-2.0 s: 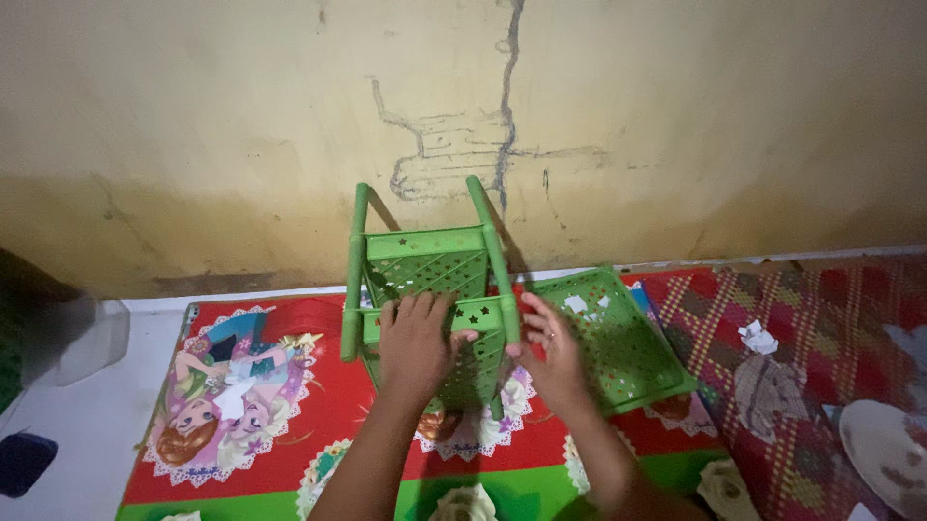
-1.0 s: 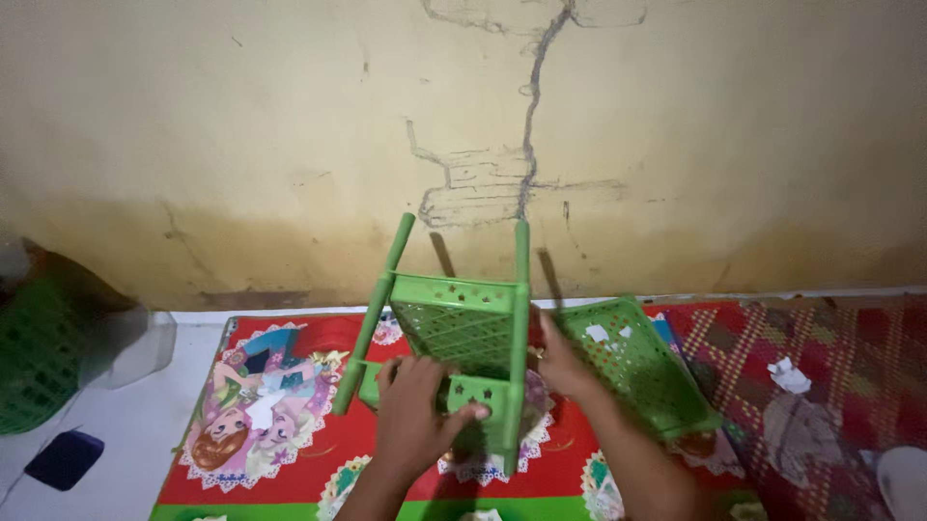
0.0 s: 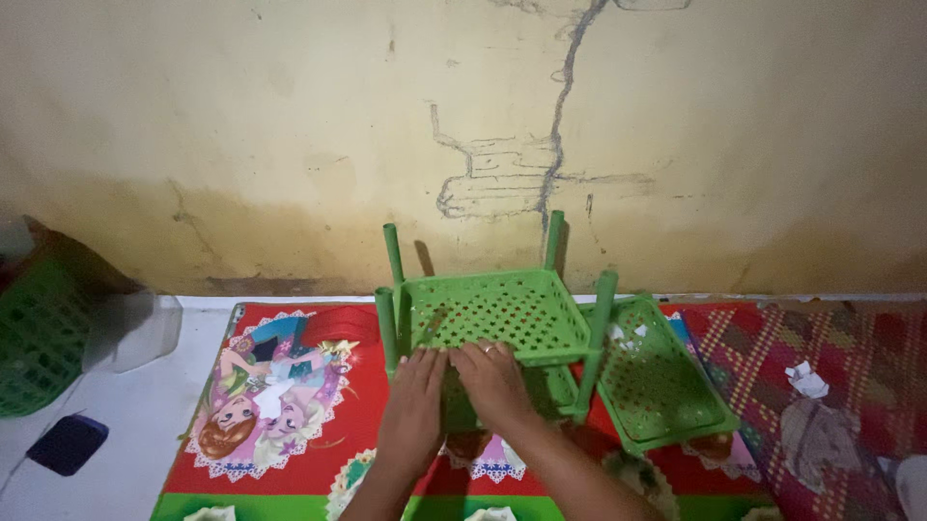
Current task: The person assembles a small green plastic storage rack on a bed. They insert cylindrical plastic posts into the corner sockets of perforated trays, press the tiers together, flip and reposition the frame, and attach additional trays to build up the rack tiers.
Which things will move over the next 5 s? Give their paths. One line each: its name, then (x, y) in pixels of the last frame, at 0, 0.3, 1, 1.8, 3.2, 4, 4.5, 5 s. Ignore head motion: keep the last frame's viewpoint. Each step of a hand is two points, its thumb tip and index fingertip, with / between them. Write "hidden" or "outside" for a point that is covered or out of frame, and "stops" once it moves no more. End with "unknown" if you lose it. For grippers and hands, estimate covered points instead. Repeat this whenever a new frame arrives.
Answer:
green plastic rack frame with posts: (490, 336) (485, 338) (490, 322) (472, 330) (469, 323) stops
left hand: (436, 389)/(441, 349) (431, 416)/(436, 372) (393, 412)/(397, 366) (484, 386)/(483, 329) (382, 453)/(351, 440) (479, 371)/(449, 357) (477, 329)/(463, 324) (503, 353)/(479, 319)
right hand: (461, 370)/(454, 353) (491, 399)/(480, 381) (536, 341)/(523, 327) (548, 328)/(546, 308) (517, 399)/(526, 367) (525, 408)/(531, 402) (535, 375)/(547, 361) (559, 384)/(568, 364)

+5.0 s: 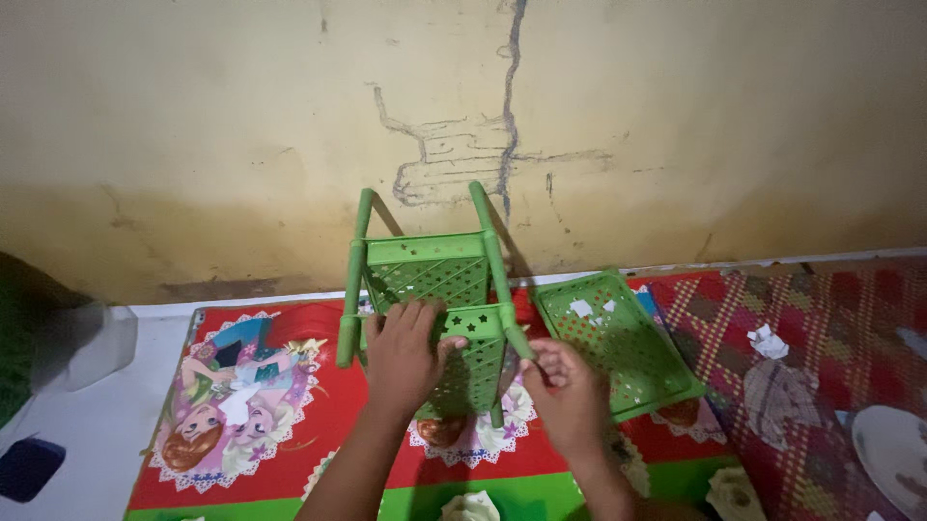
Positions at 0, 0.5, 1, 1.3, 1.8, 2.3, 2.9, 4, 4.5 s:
green plastic rack frame with posts: (430, 307) (431, 308) (431, 306) (432, 309) (432, 316) (410, 327) (445, 346) (449, 331) (448, 321)
left hand: (465, 340)/(439, 307) (466, 342)/(440, 309) (463, 345)/(440, 310) (460, 348)/(440, 309) (356, 319)/(370, 330) (309, 354)/(336, 356) (305, 364)/(305, 350) (388, 385)/(395, 366) (470, 408)/(468, 366)
right hand: (525, 366)/(533, 345) (507, 355)/(516, 298) (513, 356)/(514, 309) (511, 360)/(520, 289) (511, 368)/(517, 297) (498, 399)/(490, 366) (491, 439)/(480, 410) (541, 337)/(543, 328) (598, 353)/(605, 352)

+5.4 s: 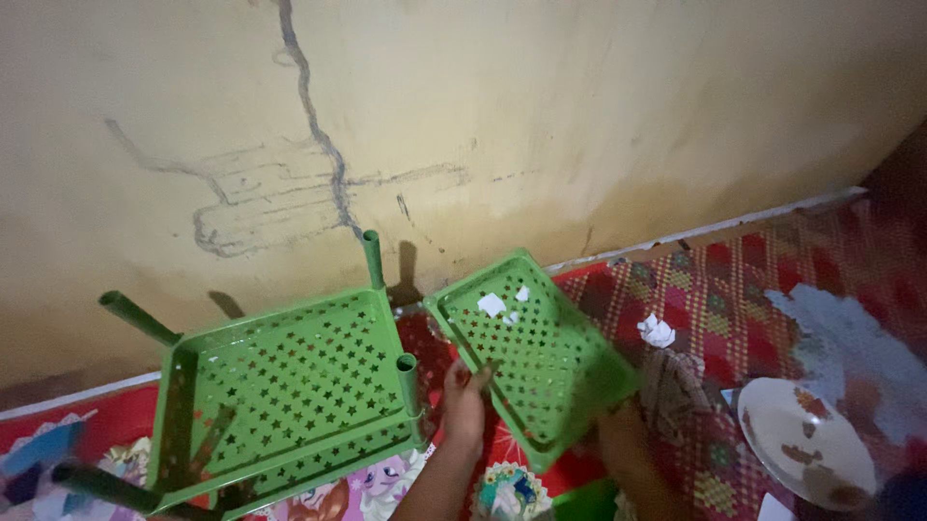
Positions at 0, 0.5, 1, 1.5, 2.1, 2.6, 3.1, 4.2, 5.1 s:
green plastic rack frame with posts: (282, 398) (282, 398) (282, 398) (282, 398) (282, 398) (282, 398) (282, 398) (288, 494) (336, 486)
green perforated tray with white sticker scraps: (530, 355) (475, 224) (236, 291) (249, 315) (241, 316) (284, 304) (273, 304) (227, 364) (200, 386)
left hand: (487, 365)/(475, 348) (289, 248)/(280, 232) (65, 415)/(63, 390) (97, 427)/(89, 402) (99, 426)/(110, 422) (13, 434)/(93, 403) (139, 352)/(165, 352) (176, 412)/(156, 373) (271, 496)/(294, 444)
right hand: (590, 399)/(600, 385) (614, 268)/(606, 259) (397, 257)/(400, 219) (404, 282)/(399, 242) (404, 299)/(411, 261) (415, 293)/(417, 257) (416, 290)/(409, 284) (437, 358)/(450, 336) (387, 409)/(399, 392)

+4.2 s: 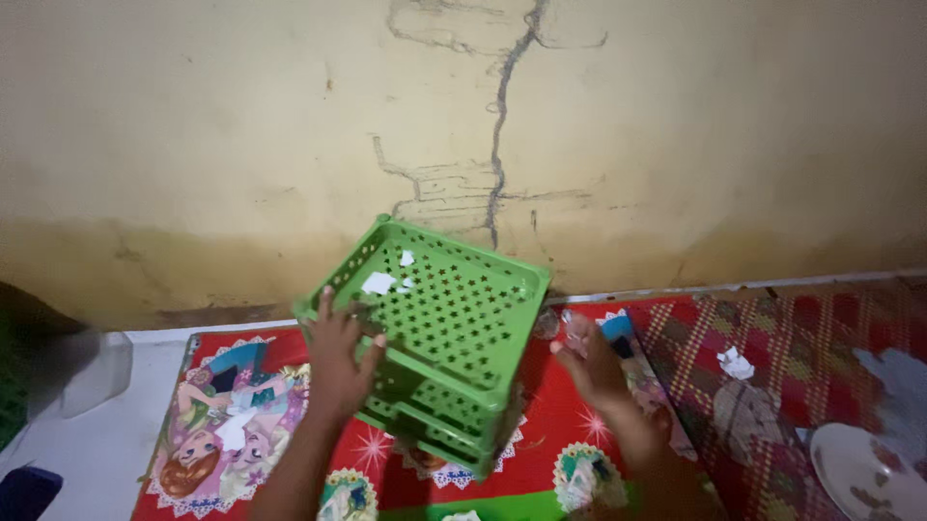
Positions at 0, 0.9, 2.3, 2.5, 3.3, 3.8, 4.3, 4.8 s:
green plastic rack frame with posts: (437, 417) (469, 421) (440, 406) (443, 401) (461, 432) (442, 399) (402, 403) (398, 400)
green perforated tray with white sticker scraps: (432, 311) (415, 321) (405, 298) (404, 296) (425, 336) (416, 309) (406, 306) (407, 306)
left hand: (382, 339)/(369, 311) (446, 406)/(461, 376) (397, 385)/(415, 361) (413, 397)/(420, 359) (364, 392)/(352, 403) (409, 345)/(388, 327) (485, 344)/(490, 328) (479, 353)/(487, 335)
right hand: (550, 344)/(558, 331) (512, 373)/(521, 362) (474, 317)/(474, 348) (473, 318)/(466, 347) (521, 322)/(516, 289) (512, 353)/(514, 351) (503, 356)/(514, 355) (507, 359)/(504, 352)

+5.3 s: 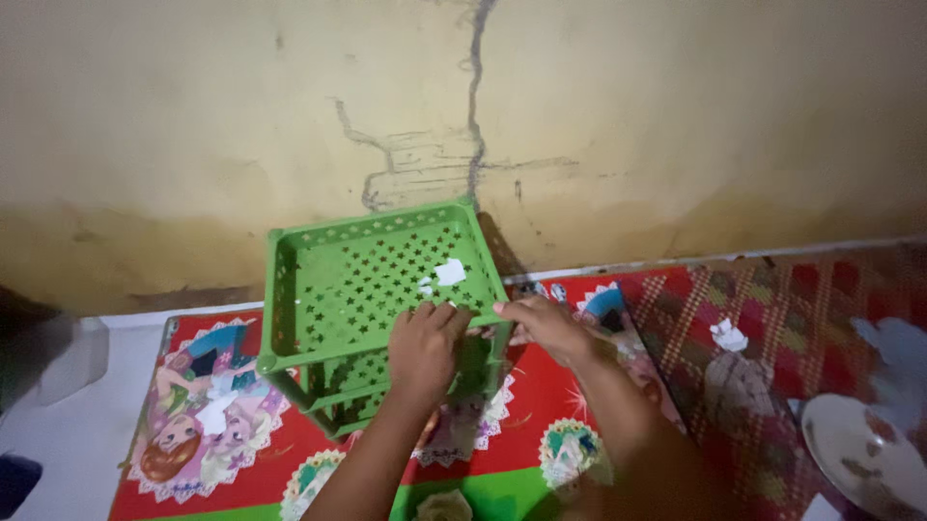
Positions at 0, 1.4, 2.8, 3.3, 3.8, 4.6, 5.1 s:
green plastic rack frame with posts: (374, 385) (433, 388) (427, 393) (410, 397) (440, 363) (417, 325) (422, 329)
green perforated tray with white sticker scraps: (380, 285) (376, 284) (388, 274) (381, 277) (436, 261) (409, 235) (412, 241)
left hand: (459, 331)/(467, 314) (413, 354)/(395, 366) (443, 349)/(432, 329) (405, 366)/(402, 352) (337, 342)/(362, 309) (348, 296)/(341, 278) (322, 341)/(295, 320)
right hand: (499, 308)/(488, 319) (505, 305)/(484, 323) (481, 351)/(480, 304) (505, 326)/(474, 275) (480, 313)/(479, 295) (476, 291)/(482, 258) (523, 306)/(532, 274)

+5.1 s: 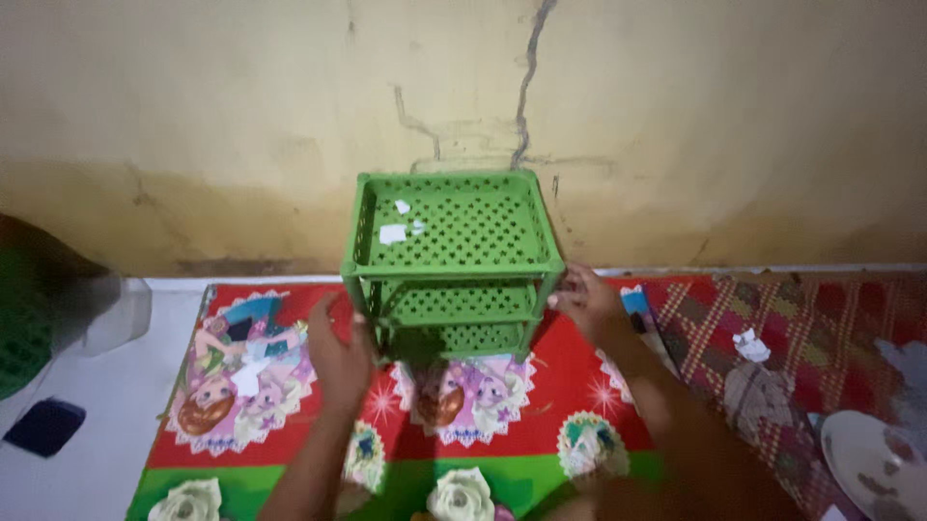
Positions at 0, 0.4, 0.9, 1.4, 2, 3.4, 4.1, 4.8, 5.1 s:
left hand: (361, 314)/(337, 291) (366, 304)/(363, 290) (367, 307)/(363, 291) (359, 302)/(353, 282) (357, 302)/(353, 290) (361, 302)/(330, 264) (373, 275)/(359, 248) (405, 342)/(403, 319) (353, 329)/(345, 317)
right hand: (552, 298)/(562, 268) (543, 296)/(551, 289) (542, 298)/(549, 291) (536, 331)/(550, 304) (514, 351)/(517, 345) (531, 255)/(546, 227) (541, 253)/(559, 225) (557, 301)/(573, 257) (553, 300)/(561, 266)

